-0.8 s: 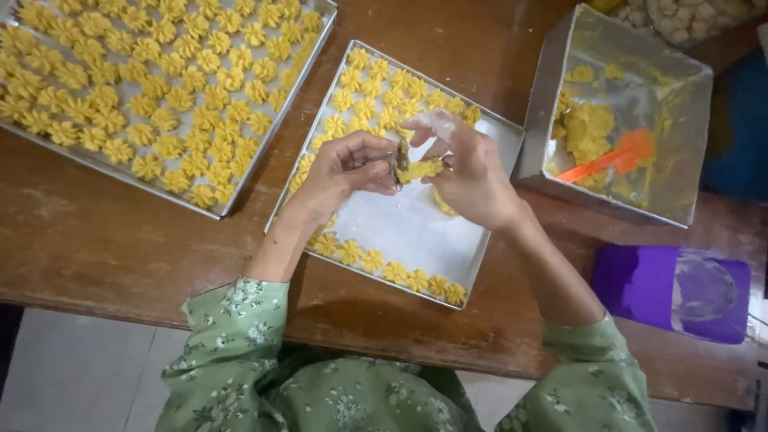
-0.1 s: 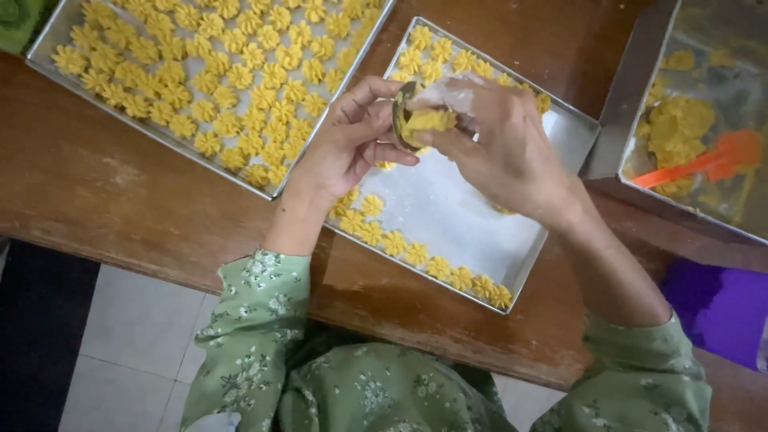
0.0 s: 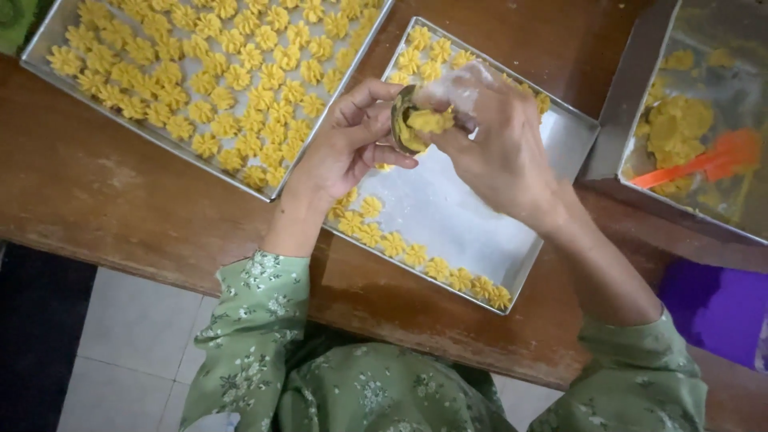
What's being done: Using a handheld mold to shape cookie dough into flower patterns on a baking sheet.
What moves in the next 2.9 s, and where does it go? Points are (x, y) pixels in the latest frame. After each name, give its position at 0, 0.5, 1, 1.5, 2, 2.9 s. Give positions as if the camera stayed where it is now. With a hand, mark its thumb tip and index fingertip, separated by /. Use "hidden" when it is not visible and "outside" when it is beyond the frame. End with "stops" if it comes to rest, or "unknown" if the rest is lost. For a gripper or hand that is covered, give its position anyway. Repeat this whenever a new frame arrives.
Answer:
metal cookie mold: (406, 119) (403, 127) (394, 124) (390, 125) (396, 127) (400, 131)
small piece of yellow dough: (430, 121) (409, 131) (400, 132) (395, 132) (402, 135) (405, 138)
flattened lump of yellow dough: (497, 204) (497, 204) (495, 195) (400, 206) (490, 158) (501, 185)
left hand: (391, 118)/(400, 98) (386, 127)/(395, 107) (375, 122)/(386, 99) (375, 124)/(381, 102) (379, 126)/(388, 105) (382, 129)/(393, 110)
right hand: (428, 118)/(418, 105) (441, 136)/(423, 109) (519, 194)/(496, 198) (409, 200)/(403, 200) (493, 151)/(484, 138) (512, 199)/(513, 147)

